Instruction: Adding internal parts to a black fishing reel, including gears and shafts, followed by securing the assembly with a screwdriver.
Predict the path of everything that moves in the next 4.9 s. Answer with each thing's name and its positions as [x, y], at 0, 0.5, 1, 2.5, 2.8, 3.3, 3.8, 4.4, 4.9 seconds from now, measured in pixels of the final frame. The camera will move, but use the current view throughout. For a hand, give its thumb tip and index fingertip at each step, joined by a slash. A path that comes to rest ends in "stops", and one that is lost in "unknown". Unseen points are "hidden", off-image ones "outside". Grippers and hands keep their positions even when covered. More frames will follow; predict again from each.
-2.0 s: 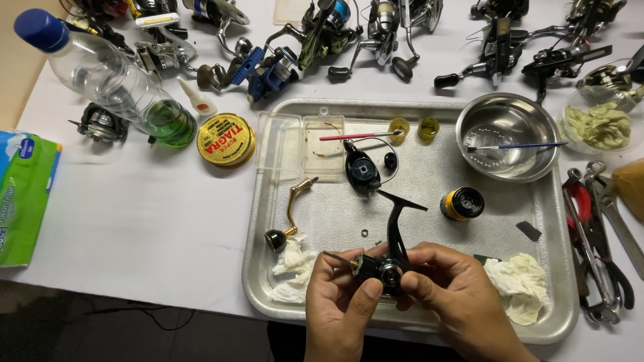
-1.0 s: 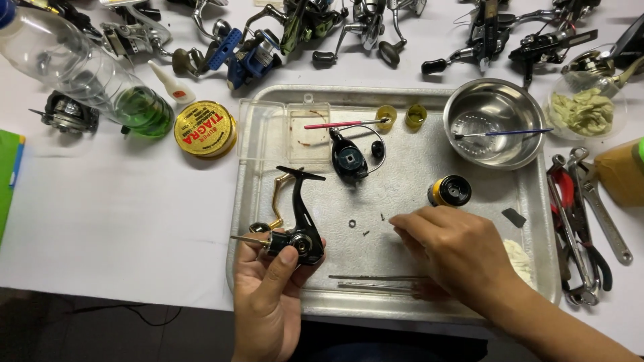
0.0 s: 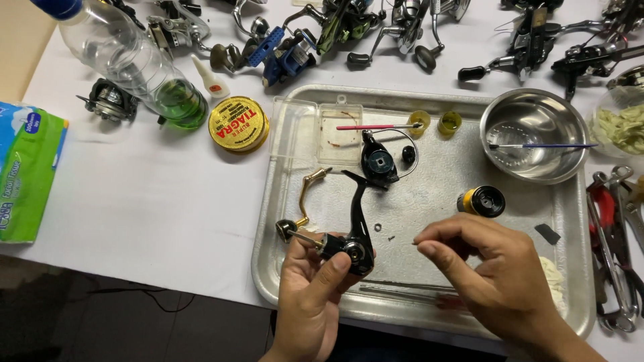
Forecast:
black fishing reel body: [354, 249] [389, 266] [389, 268] [330, 238] [342, 238] [346, 238] [286, 223] stops
crumpled stained tissue: [552, 282] [552, 282] [552, 282] [552, 282] [552, 282] [552, 282] [520, 281] stops
small screw: [414, 243] [401, 262] hidden [400, 263] stops
left hand: [346, 256]/[332, 241] [391, 286]/[367, 264] [393, 288]/[369, 266] [316, 243]/[310, 226] [326, 242]/[319, 232] [332, 241]/[325, 230] [266, 235]/[262, 222] stops
right hand: [421, 245]/[419, 249] [406, 265]/[403, 260] [406, 265]/[406, 261] [418, 260]/[414, 253] [398, 262]/[406, 262] [395, 262]/[408, 263] [516, 253]/[509, 243] [515, 260]/[510, 251] [524, 258]/[518, 250]

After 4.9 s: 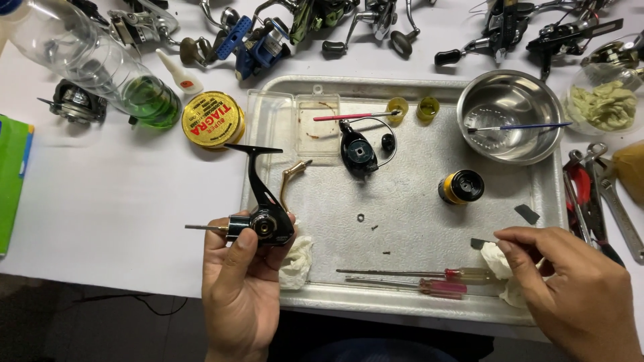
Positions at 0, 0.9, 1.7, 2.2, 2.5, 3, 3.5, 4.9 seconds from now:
black fishing reel body: [267, 223] [271, 229] [235, 224] [260, 233] [268, 240] [266, 238] [298, 242] [332, 247]
black rotor with wire bail: [358, 153] [358, 153] [358, 153] [358, 153] [353, 152] [413, 162] [407, 167] [407, 168]
crumpled stained tissue: [500, 265] [546, 263] [514, 281] [508, 269] stops
left hand: [248, 234]/[243, 220] [251, 244]/[248, 227] [214, 238]/[211, 224] [241, 245]/[235, 226] [251, 251]/[242, 236] [249, 249]/[240, 234] [284, 248]/[275, 235] [322, 248]/[319, 229]
right hand: [505, 242]/[500, 235] [557, 254]/[548, 239] [542, 281]/[508, 265] [423, 197]/[433, 201] [364, 163]/[372, 157] [427, 186]/[436, 177] [418, 191]/[425, 178] [392, 234]/[391, 240]

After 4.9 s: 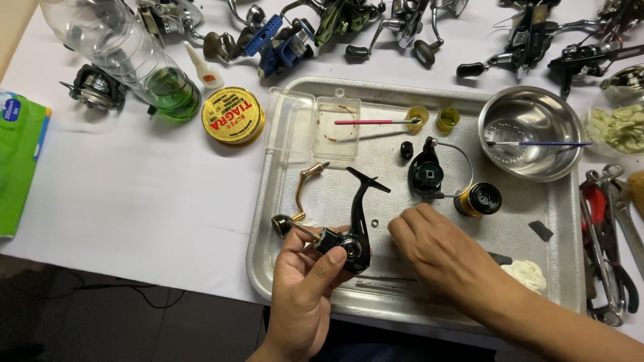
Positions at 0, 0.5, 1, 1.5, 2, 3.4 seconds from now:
black fishing reel body: [351, 248] [375, 263] [378, 270] [381, 272] [380, 271] [338, 246]
long screwdriver with red and clear handle: [402, 280] hidden hidden hidden hidden [431, 282]
left hand: [342, 248]/[338, 229] [367, 265]/[361, 244] [378, 271]/[362, 261] [385, 278]/[354, 268] [377, 269]/[351, 261] [324, 241]/[319, 229]
right hand: [407, 239]/[406, 245] [411, 270]/[434, 261] [397, 268]/[423, 278] [398, 268]/[416, 268] [407, 269]/[411, 270] [483, 294]/[482, 290]

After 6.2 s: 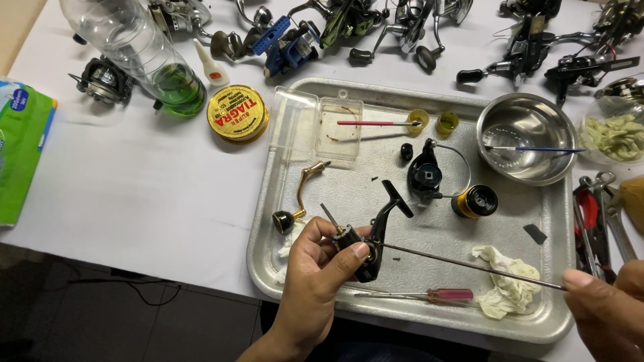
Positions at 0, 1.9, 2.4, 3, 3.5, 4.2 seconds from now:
black fishing reel body: [366, 253] [364, 250] [355, 237] stops
long screwdriver with red and clear handle: hidden [504, 279] [496, 265] [494, 259] stops

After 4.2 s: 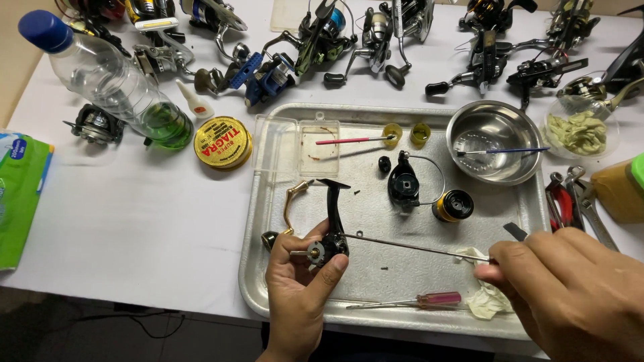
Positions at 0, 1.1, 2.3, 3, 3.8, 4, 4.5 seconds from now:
black fishing reel body: [333, 248] [340, 252] [344, 255] [300, 237] [314, 252] [332, 256] [362, 263]
long screwdriver with red and clear handle: [458, 255] [447, 272] [426, 274] [424, 250] [390, 248] [430, 246] [444, 236]
small screw: [384, 268] [384, 268] [384, 268] [384, 268] [400, 267] [404, 267] [389, 278]
left hand: [342, 260]/[314, 251] [351, 266]/[323, 255] [358, 273]/[328, 264] [313, 253]/[279, 250] [297, 268]/[294, 240] [316, 270]/[310, 247] [357, 276]/[340, 261]
right hand: [479, 269]/[498, 258] [489, 289]/[460, 264] [453, 291]/[431, 279] [426, 269]/[415, 251] [392, 265]/[396, 265] [408, 269]/[408, 275] [395, 284]/[418, 277]

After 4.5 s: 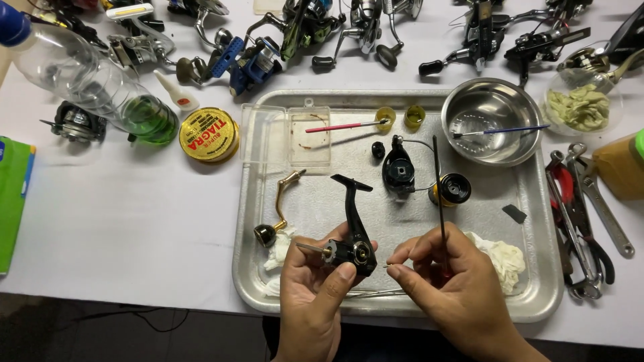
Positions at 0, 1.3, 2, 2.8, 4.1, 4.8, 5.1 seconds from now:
black fishing reel body: [357, 252] [360, 256] [361, 255] [332, 231] [337, 236] stops
long screwdriver with red and clear handle: [442, 221] [407, 241] [408, 240] [470, 240] [469, 262] [479, 272] [473, 267]
left hand: [352, 267]/[335, 252] [360, 271]/[336, 264] [361, 267]/[336, 258] [314, 237]/[307, 223] [331, 246]/[317, 228] [333, 249]/[320, 234] [332, 249]/[314, 235]
right hand: [393, 272]/[416, 264] [386, 274]/[402, 267] [385, 272]/[401, 269] [505, 264]/[482, 242] [511, 268]/[487, 243] [512, 291]/[521, 270] [508, 279]/[522, 262]

